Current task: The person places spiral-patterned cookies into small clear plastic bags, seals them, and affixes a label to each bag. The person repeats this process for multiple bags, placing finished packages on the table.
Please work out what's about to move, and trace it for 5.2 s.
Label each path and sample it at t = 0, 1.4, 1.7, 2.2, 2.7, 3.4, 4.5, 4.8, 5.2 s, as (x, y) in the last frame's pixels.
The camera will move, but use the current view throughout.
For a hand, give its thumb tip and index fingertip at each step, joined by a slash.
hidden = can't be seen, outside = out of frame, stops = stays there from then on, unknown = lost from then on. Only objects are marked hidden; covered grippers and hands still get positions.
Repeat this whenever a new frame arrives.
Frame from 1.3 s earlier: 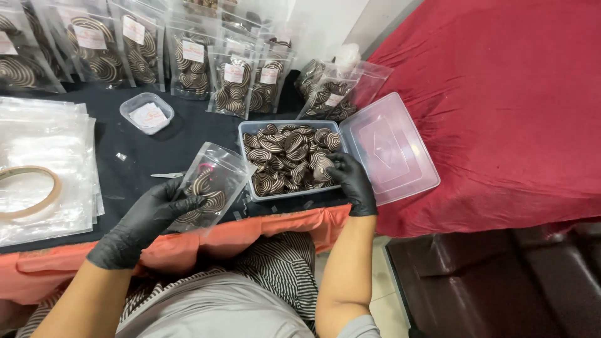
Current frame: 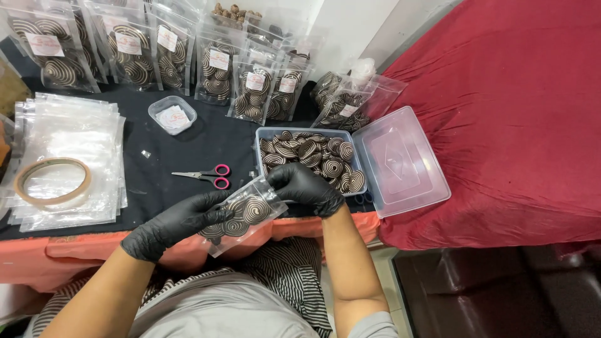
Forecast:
clear zip bag of spiral cookies: (240, 216) (213, 184) (214, 182) (213, 182) (213, 184) (225, 189) (218, 223) (215, 229) (207, 221)
spiral-patterned cookie: (255, 210) (220, 168) (222, 168) (221, 168) (221, 171) (235, 178) (233, 212) (232, 218) (225, 208)
left hand: (235, 214)/(243, 196) (205, 172)/(208, 168) (206, 173)/(208, 171) (206, 175)/(211, 161) (204, 177)/(209, 166) (224, 181)/(227, 167) (220, 181)/(229, 198) (217, 186)/(226, 202) (211, 183)/(222, 196)
right hand: (265, 202)/(261, 190) (272, 173)/(271, 154) (306, 155)/(314, 155) (284, 165)/(274, 158) (274, 168)/(277, 162) (274, 148)/(276, 143) (236, 185)/(239, 179) (226, 192)/(230, 185) (235, 176)/(227, 185)

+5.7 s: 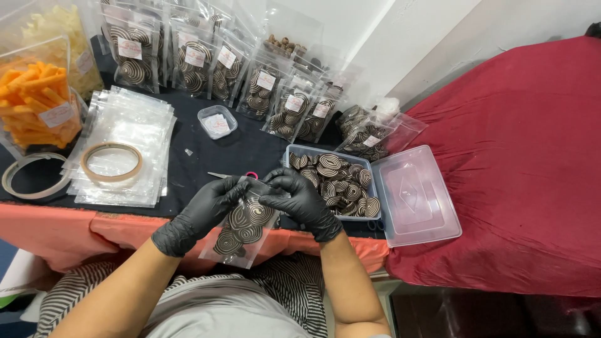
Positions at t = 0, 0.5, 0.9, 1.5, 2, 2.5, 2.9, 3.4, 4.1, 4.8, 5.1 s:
clear zip bag of spiral cookies: (241, 223) (237, 214) (238, 225) (232, 212) (234, 214) (228, 220) (228, 216) (256, 184) (232, 146) (223, 171) (240, 172)
spiral-patterned cookie: (258, 210) (247, 199) (246, 206) (244, 202) (246, 203) (243, 207) (246, 203) (272, 172) (250, 135) (230, 161) (250, 165)
left hand: (252, 182)/(258, 184) (244, 178)/(244, 172) (255, 197)/(252, 184) (246, 192)/(246, 182) (235, 187)/(237, 181) (237, 188)/(240, 183) (229, 175)/(231, 171) (244, 217)/(236, 191) (226, 199)/(227, 201) (213, 192)/(206, 181) (235, 184)/(221, 171)
right hand: (260, 201)/(263, 191) (258, 197)/(264, 173) (259, 193)/(258, 186) (255, 191)/(258, 186) (250, 193)/(256, 189) (238, 191)/(242, 191) (259, 190)/(262, 192) (291, 157)/(289, 164) (270, 118)/(270, 125) (243, 195)/(242, 181) (237, 191)/(243, 179)

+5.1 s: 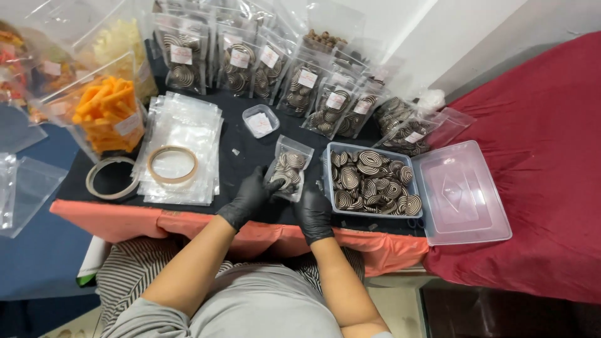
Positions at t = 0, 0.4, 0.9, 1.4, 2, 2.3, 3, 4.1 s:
clear zip bag of spiral cookies: (288, 169) (289, 166) (287, 161) (287, 158) (301, 159) stops
small white printed label: hidden hidden hidden (269, 113) (270, 167) (260, 179) hidden hidden
spiral-patterned cookie: (295, 161) (294, 155) (294, 152) (293, 148) (300, 151) stops
left hand: (283, 181)/(268, 167) (283, 198)/(275, 173) (279, 189)/(272, 164) (278, 188)/(270, 165) (270, 188)/(263, 174) (218, 188)/(214, 176) (189, 187)/(186, 171) (186, 184)/(181, 174)
right hand: (285, 187)/(290, 175) (309, 187)/(309, 181) (264, 121)/(258, 108) (267, 113)/(266, 107) (274, 161)/(269, 155) (261, 174)/(256, 167) (243, 173)/(242, 168) (229, 180)/(231, 177)

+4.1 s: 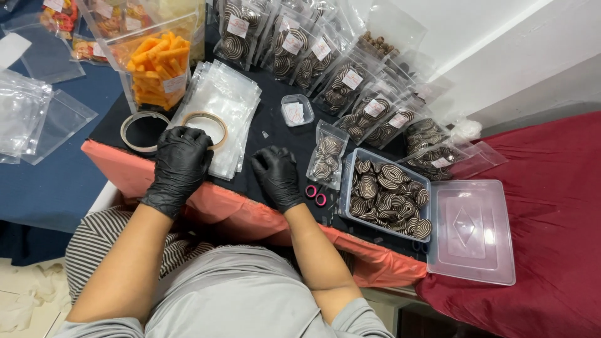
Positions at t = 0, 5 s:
pink-handled scissors: (308, 192) (270, 190)
left hand: (211, 154)/(209, 143) (263, 156)/(270, 149)
right hand: (253, 160)/(256, 158) (278, 174)/(268, 191)

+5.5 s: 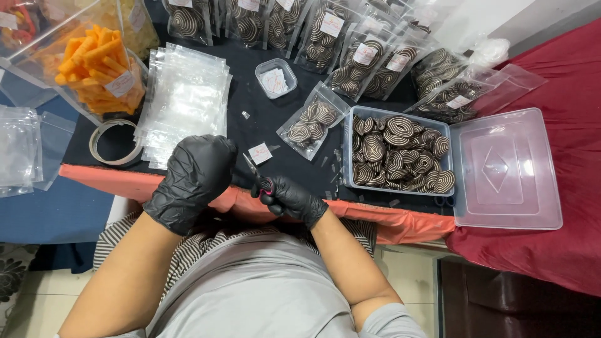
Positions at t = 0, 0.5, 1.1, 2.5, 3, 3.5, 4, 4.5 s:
clear zip bag of spiral cookies: (313, 121) (313, 121) (313, 121) (331, 118) (315, 132) (316, 132) (318, 122) (328, 127)
brown tape roll: hidden (196, 121) (205, 117) stops
pink-handled scissors: (260, 178) (254, 195) (309, 182) stops
small white printed label: (260, 153) (260, 153) (260, 153) (347, 115) (330, 120) (327, 115) (324, 108) (333, 115)
left hand: (234, 150)/(240, 142) (217, 140)/(222, 129) (214, 142)/(218, 129) (328, 128)/(313, 108) (329, 138)/(321, 110) (338, 121)/(325, 101) (325, 109)/(317, 99) (341, 114)/(336, 102)
right hand: (259, 176)/(263, 192) (252, 205)/(257, 211) (312, 185)/(324, 179) (357, 113)/(359, 109) (337, 115)/(341, 110) (333, 109)/(337, 103) (342, 112)/(367, 90) (348, 110)/(350, 107)

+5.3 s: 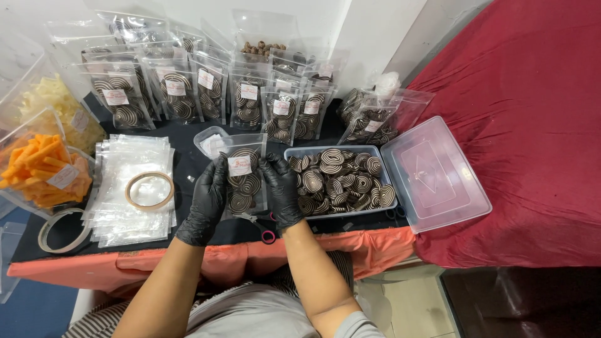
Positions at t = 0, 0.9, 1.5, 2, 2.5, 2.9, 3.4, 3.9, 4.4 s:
clear zip bag of spiral cookies: (243, 176) (246, 125) (231, 101) (245, 108) (234, 108) stops
small white printed label: (239, 165) (248, 121) (231, 94) (246, 101) (236, 100) stops
empty clear zip bag: (133, 188) (133, 188) (133, 188) (133, 188) (133, 188) (133, 188) (133, 188) (131, 177) (142, 147)
left hand: (223, 162)/(230, 157) (216, 200)/(202, 180) (217, 199)/(208, 182) (217, 199)/(206, 181) (213, 198)/(205, 181) (209, 204)/(197, 186) (144, 210)/(138, 205) stops
right hand: (261, 159)/(264, 153) (252, 103)/(250, 100) (233, 80)/(232, 75) (247, 83)/(245, 80) (229, 83)/(222, 67) (163, 144)/(157, 136) (160, 158)/(158, 146) (151, 160)/(154, 151) (168, 139)/(169, 135)

